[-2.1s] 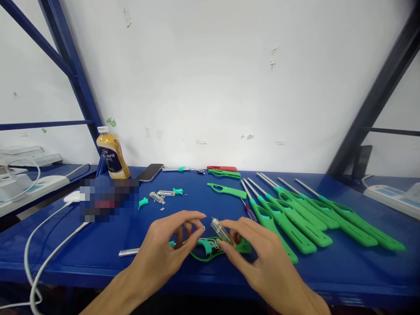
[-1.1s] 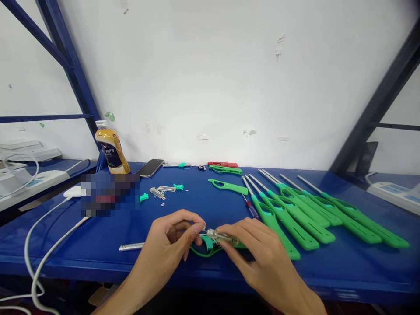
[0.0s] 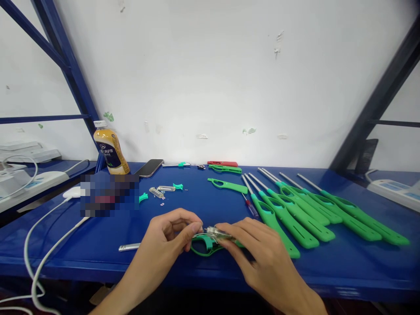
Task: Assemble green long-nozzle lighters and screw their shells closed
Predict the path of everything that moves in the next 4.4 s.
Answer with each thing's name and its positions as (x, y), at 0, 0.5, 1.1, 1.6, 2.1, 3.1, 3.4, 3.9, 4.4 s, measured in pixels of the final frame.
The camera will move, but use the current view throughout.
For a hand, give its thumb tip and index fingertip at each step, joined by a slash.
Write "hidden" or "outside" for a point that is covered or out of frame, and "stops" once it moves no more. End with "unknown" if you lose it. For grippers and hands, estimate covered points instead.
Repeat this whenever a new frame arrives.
left hand: (206, 222)/(202, 232) (208, 226)/(204, 238) (209, 227)/(206, 237) (204, 222)/(201, 234) (157, 192)/(155, 198) (166, 191)/(165, 185) (166, 191)/(165, 185) (165, 189)/(164, 183) (167, 190)/(167, 184)

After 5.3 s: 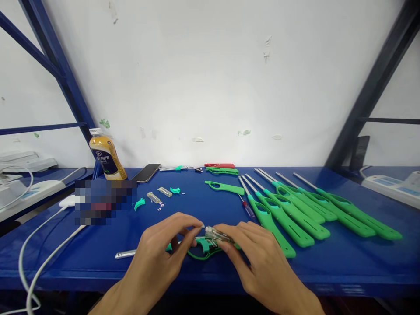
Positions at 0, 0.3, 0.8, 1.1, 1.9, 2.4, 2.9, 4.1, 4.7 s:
clear lighter fuel tank: (219, 234) (218, 235) (218, 238) (219, 241) (221, 249) (221, 242) (221, 233) (224, 233) (223, 236)
small white plastic valve lever: (162, 205) (162, 205) (162, 205) (162, 205) (162, 205) (162, 205) hidden (180, 202) (208, 227)
left hand: (196, 227)/(205, 231) (198, 233)/(208, 233) (196, 239)/(208, 237) (198, 245)/(211, 239) (214, 251)/(221, 246) (157, 198)/(163, 196) (163, 202)/(161, 206) (180, 198)/(175, 209) (212, 220)/(195, 242)
right hand: (224, 243)/(213, 235) (225, 242)/(214, 237) (230, 242)/(221, 253) (230, 242)/(223, 255) (230, 246)/(233, 270) (231, 240)/(235, 267) (233, 231)/(234, 256) (224, 235)/(218, 232) (221, 239)/(218, 239)

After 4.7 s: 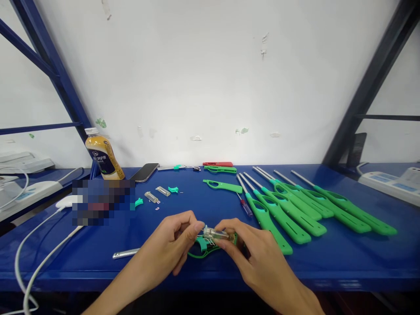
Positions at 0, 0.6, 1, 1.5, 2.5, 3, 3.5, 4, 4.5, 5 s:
clear lighter fuel tank: (220, 234) (220, 234) (220, 236) (222, 237) (220, 239) (216, 243) (215, 243) (216, 242) (234, 220) (234, 216)
small white plastic valve lever: (204, 227) (202, 228) (201, 229) (205, 234) (205, 236) (207, 245) (206, 244) (209, 243) (222, 214) (226, 207)
left hand: (209, 219)/(192, 241) (203, 217)/(199, 224) (204, 221)/(202, 230) (208, 223)/(205, 238) (209, 225)/(200, 248) (221, 239)/(203, 255) (219, 237)/(204, 251) (217, 233)/(207, 253) (201, 224)/(210, 228) (202, 246)/(208, 232)
right hand: (218, 238)/(215, 238) (218, 236)/(215, 237) (218, 239)/(215, 239) (219, 238)/(215, 239) (222, 240)/(211, 240) (230, 241)/(211, 237) (237, 240)/(213, 236) (235, 236)/(214, 238) (230, 223)/(229, 223) (234, 222)/(227, 222)

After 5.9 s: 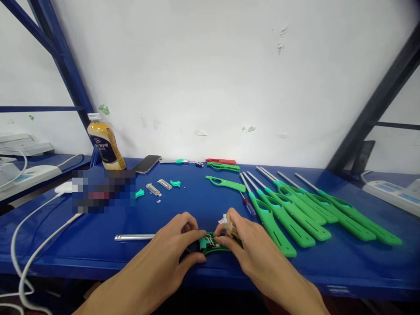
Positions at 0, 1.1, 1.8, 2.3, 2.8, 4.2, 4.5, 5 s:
clear lighter fuel tank: (230, 226) (232, 225) (224, 241) (224, 243) (224, 249) (216, 228) (223, 227) (225, 241)
small white plastic valve lever: (222, 221) (225, 224) (217, 247) (217, 249) (216, 255) (205, 234) (214, 231) (215, 246)
left hand: (197, 251)/(212, 240) (196, 252)/(209, 241) (197, 253)/(211, 226) (198, 255)/(207, 240) (195, 254)/(205, 243) (192, 255)/(203, 253) (192, 255)/(205, 249) (192, 255)/(207, 245)
right hand: (222, 234)/(227, 239) (223, 231)/(228, 237) (228, 231)/(220, 243) (224, 233)/(222, 245) (224, 234)/(218, 245) (227, 217)/(211, 224) (223, 219)/(213, 228) (224, 230)/(218, 244)

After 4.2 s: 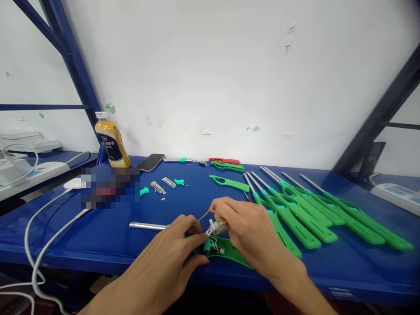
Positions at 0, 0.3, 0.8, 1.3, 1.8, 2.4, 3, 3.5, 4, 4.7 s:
clear lighter fuel tank: (220, 227) (227, 225) (229, 240) (235, 238) (248, 226) (233, 231) stops
small white plastic valve lever: (209, 232) (218, 229) (219, 244) (226, 243) (238, 223) (223, 231) (220, 230) stops
left hand: (196, 253)/(207, 251) (196, 252)/(209, 247) (196, 252)/(211, 243) (204, 232)/(213, 233) (206, 230)/(213, 233) (209, 230)/(216, 232) (205, 231)/(215, 233) (207, 230)/(215, 232) stops
right hand: (231, 216)/(215, 222) (228, 218)/(217, 226) (228, 229)/(222, 242) (231, 232)/(229, 246) (227, 232)/(245, 238) (231, 227)/(232, 242) (229, 229)/(228, 238) (228, 229)/(228, 239) (226, 231)/(227, 237) (225, 235)/(230, 243)

